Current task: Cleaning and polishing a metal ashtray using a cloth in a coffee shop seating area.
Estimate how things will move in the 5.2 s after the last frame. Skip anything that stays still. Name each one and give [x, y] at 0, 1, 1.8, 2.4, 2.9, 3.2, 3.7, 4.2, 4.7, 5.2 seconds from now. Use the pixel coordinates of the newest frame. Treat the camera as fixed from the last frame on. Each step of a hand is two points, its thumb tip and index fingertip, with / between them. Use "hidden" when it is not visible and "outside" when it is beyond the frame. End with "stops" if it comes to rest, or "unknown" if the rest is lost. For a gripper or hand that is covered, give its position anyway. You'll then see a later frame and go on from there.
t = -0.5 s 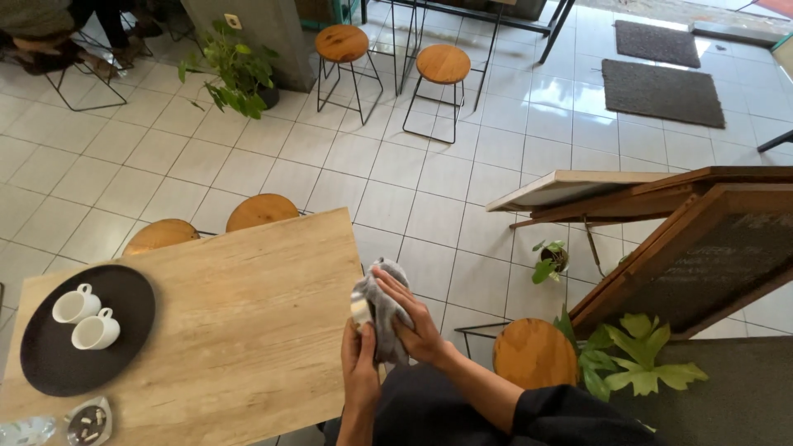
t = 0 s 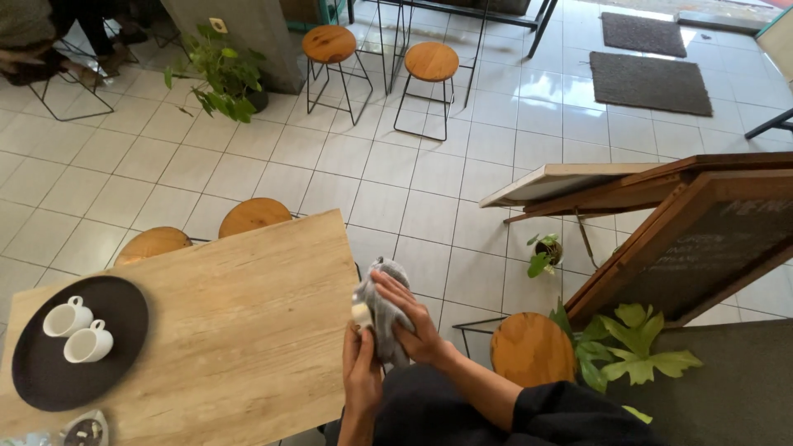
shiny round metal ashtray: [363, 316] [358, 324] [342, 323] [359, 324] [359, 329] [351, 317] [351, 320] [347, 314] [351, 308] [357, 306]
grey cleaning cloth: [388, 311] [380, 317] [364, 316] [381, 323] [378, 326] [381, 331] [381, 328] [377, 326] [378, 319] [386, 320]
left hand: [367, 335]/[373, 311] [337, 353]/[360, 314] [315, 345]/[345, 310] [338, 343]/[362, 305] [340, 348]/[357, 311] [332, 348]/[348, 305] [331, 350]/[346, 305] [328, 353]/[340, 309] [332, 347]/[343, 305] [338, 345]/[349, 305]
right hand: [389, 329]/[373, 295] [381, 336]/[366, 304] [365, 346]/[349, 314] [379, 342]/[366, 309] [375, 340]/[360, 311] [383, 339]/[369, 308] [385, 341]/[370, 309] [382, 336]/[368, 304] [383, 334]/[365, 303] [386, 341]/[375, 305]

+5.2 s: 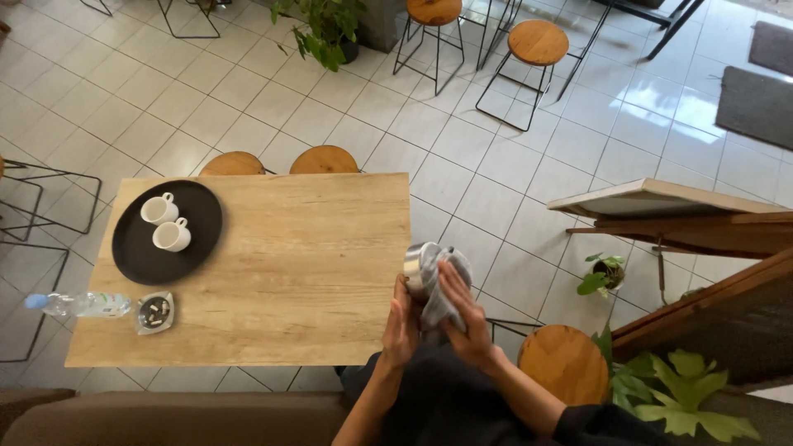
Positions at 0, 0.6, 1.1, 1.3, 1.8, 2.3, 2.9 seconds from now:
shiny round metal ashtray: [416, 269] [434, 266] [461, 278] [479, 273] [467, 275] [457, 271] [451, 266]
grey cleaning cloth: [444, 289] [451, 285] [485, 285] [502, 284] [492, 285] [479, 282] [472, 288]
left hand: [392, 301]/[408, 266] [414, 291]/[433, 254] [439, 294]/[463, 260] [450, 295]/[475, 262] [442, 296]/[463, 262] [437, 301]/[466, 271] [430, 295]/[455, 263]
right hand: [439, 308]/[436, 272] [448, 302]/[445, 268] [479, 301]/[479, 265] [500, 290]/[502, 254] [491, 289]/[490, 254] [474, 296]/[477, 258] [468, 302]/[474, 263]

